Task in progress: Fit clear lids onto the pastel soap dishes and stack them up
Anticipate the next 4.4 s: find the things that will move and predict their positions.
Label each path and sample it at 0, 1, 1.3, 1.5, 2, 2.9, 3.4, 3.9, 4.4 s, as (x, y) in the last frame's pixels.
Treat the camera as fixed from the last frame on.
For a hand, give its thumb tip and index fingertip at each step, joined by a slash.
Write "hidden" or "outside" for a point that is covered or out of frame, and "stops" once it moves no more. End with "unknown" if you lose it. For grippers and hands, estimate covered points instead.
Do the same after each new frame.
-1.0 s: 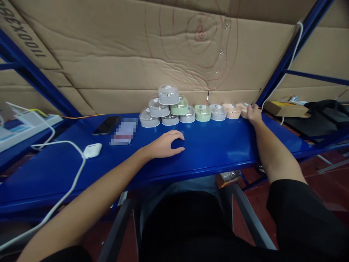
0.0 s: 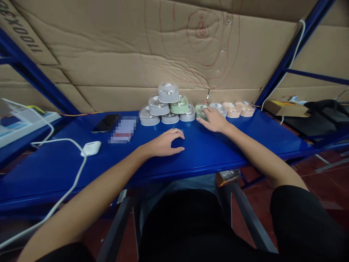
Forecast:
green soap dish tray: (201, 114) (198, 143) (191, 144) (191, 143) (189, 138) (175, 127) (175, 127) (188, 138) (190, 140)
clear soap dish lid: (201, 108) (197, 136) (192, 137) (192, 136) (207, 122) stops
cream soap dish base: hidden (206, 154) (201, 151) (193, 149) stops
left hand: (184, 149)/(185, 142) (187, 155)/(185, 124) (187, 156)/(186, 125) (186, 155)/(186, 125) (185, 153)/(189, 139) (174, 135)/(170, 132) (176, 136)/(171, 132) (186, 150)/(186, 134) (185, 152)/(188, 127)
right hand: (196, 119)/(199, 114) (195, 147)/(188, 126) (193, 153)/(179, 126) (192, 152)/(180, 126) (203, 129)/(205, 119) (203, 132)/(204, 121) stops

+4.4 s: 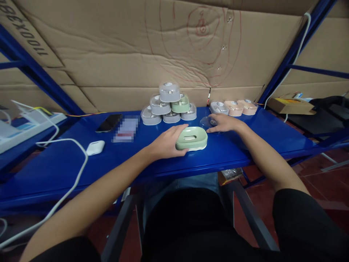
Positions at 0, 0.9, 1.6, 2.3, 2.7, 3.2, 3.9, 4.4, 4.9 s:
green soap dish tray: (191, 138) (188, 138) (190, 137) (203, 114) (201, 109) hidden hidden (203, 111) (203, 111)
clear soap dish lid: (208, 122) (190, 134) (191, 133) (205, 111) (202, 106) hidden hidden (204, 107) (204, 107)
gray soap dish tray: (170, 95) (170, 95) (170, 95) (170, 95) (170, 95) (168, 94) (180, 112) (182, 136) (184, 136)
clear soap dish lid: (170, 88) (170, 88) (170, 88) (170, 88) (170, 88) (168, 88) (182, 107) (183, 132) (207, 112)
left hand: (186, 150)/(189, 125) (188, 151)/(182, 120) (185, 145)/(182, 123) (182, 140)/(181, 127) (183, 140)/(182, 128) (182, 140)/(183, 129) (165, 118)/(167, 115) (183, 147)/(181, 119) (184, 146)/(185, 126)
right hand: (206, 132)/(205, 120) (190, 147)/(180, 127) (194, 149)/(188, 128) (197, 119)/(210, 112) (195, 112)/(206, 106) (163, 92)/(177, 81) (179, 119)/(180, 102) (185, 147)/(176, 126) (200, 119)/(198, 113)

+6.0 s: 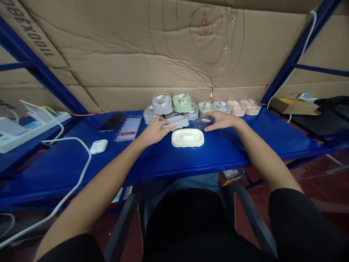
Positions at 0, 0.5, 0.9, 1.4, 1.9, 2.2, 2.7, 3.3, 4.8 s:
gray soap dish tray: (176, 123) (189, 134) (189, 135) (189, 136) (186, 136) (185, 135) (186, 132) (250, 95) (248, 101)
clear soap dish lid: (203, 122) (209, 111) (197, 118) (189, 131) (186, 131) (186, 131) (187, 127) (251, 91) (248, 96)
green soap dish tray: (182, 105) (182, 105) (182, 105) (182, 105) (182, 105) (182, 105) (182, 105) (182, 105) (192, 104)
clear soap dish lid: (182, 98) (182, 98) (182, 98) (182, 98) (182, 98) (182, 98) (182, 98) (182, 98) (193, 98)
left hand: (176, 125)/(174, 129) (188, 143)/(186, 137) (189, 147)/(181, 117) (189, 146)/(182, 119) (186, 145)/(185, 123) (184, 146)/(180, 127) (182, 142)/(178, 123) (180, 135)/(177, 124) (178, 126)/(172, 114)
right hand: (204, 131)/(202, 120) (202, 120)/(203, 113) (198, 131)/(194, 117) (193, 145)/(183, 126) (191, 147)/(180, 125) (191, 147)/(182, 123) (193, 141)/(183, 121) (244, 101)/(258, 91) (198, 114)/(196, 95)

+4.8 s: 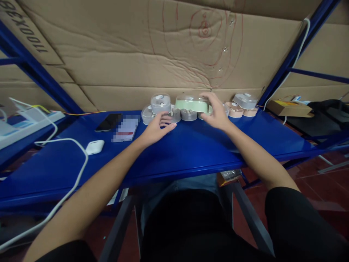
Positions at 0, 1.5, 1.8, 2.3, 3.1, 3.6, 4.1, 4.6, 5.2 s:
green soap dish tray: (191, 106) (184, 126) (175, 127) (174, 127) (191, 137) (191, 137) (192, 137) (192, 138) (193, 141)
clear soap dish lid: (192, 99) (210, 107) (208, 114) (203, 123) (206, 122) (204, 112) (203, 111) (203, 112) (198, 118)
left hand: (176, 126)/(170, 114) (181, 131)/(181, 131) (174, 129)/(171, 130) (175, 132)/(170, 132) (189, 149)/(187, 129) (189, 150)/(186, 125) (190, 149)/(186, 125) (190, 152)/(188, 126) (190, 155)/(187, 126)
right hand: (197, 115)/(195, 96) (203, 112)/(203, 103) (201, 121)/(200, 114) (202, 134)/(200, 120) (203, 133)/(201, 121) (199, 126)/(198, 107) (198, 123)/(198, 103) (196, 124)/(197, 104) (196, 130)/(191, 111)

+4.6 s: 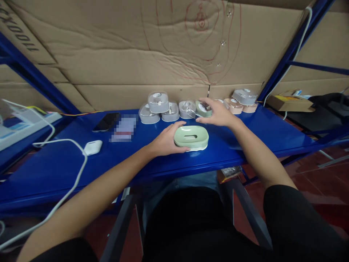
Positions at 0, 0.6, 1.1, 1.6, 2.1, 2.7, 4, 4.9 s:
green soap dish tray: (191, 136) (192, 139) (188, 136) (187, 134) (197, 102) (224, 98) (229, 99) (229, 99)
clear soap dish lid: (201, 108) (196, 115) (188, 131) (187, 130) (200, 96) (225, 94) (230, 93) (230, 93)
gray soap dish tray: (187, 111) (187, 111) (187, 111) (187, 111) (187, 111) (187, 111) (193, 126) (187, 135)
clear soap dish lid: (187, 106) (187, 106) (187, 106) (187, 106) (187, 106) (187, 106) (193, 121) (188, 122)
left hand: (189, 150)/(187, 124) (189, 153)/(186, 124) (188, 149)/(180, 118) (187, 145)/(182, 123) (177, 128)/(167, 106) (178, 132)/(173, 114) (179, 135)/(177, 118) (184, 148)/(182, 117)
right hand: (195, 121)/(196, 101) (195, 128)/(189, 108) (189, 144)/(180, 125) (190, 144)/(179, 122) (197, 116)/(200, 91) (220, 99)/(233, 93) (185, 117)/(191, 109) (191, 135)/(183, 114)

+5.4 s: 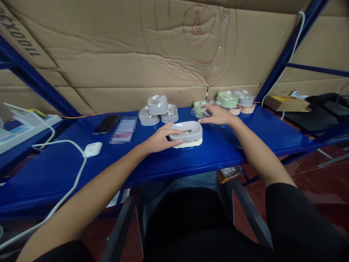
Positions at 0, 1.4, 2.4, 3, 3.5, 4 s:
gray soap dish tray: (185, 132) (186, 135) (183, 136) (185, 116) (210, 101) (209, 101)
clear soap dish lid: (201, 112) (199, 111) (183, 132) (188, 111) (210, 96) (209, 97)
left hand: (182, 142)/(185, 134) (184, 148)/(180, 123) (183, 148)/(180, 122) (175, 130)/(167, 110) (173, 126)/(166, 113) (171, 125)/(166, 112)
right hand: (197, 122)/(199, 109) (196, 124)/(195, 106) (186, 146)/(174, 126) (189, 124)/(188, 103) (204, 100)/(215, 97) (206, 105)/(213, 99)

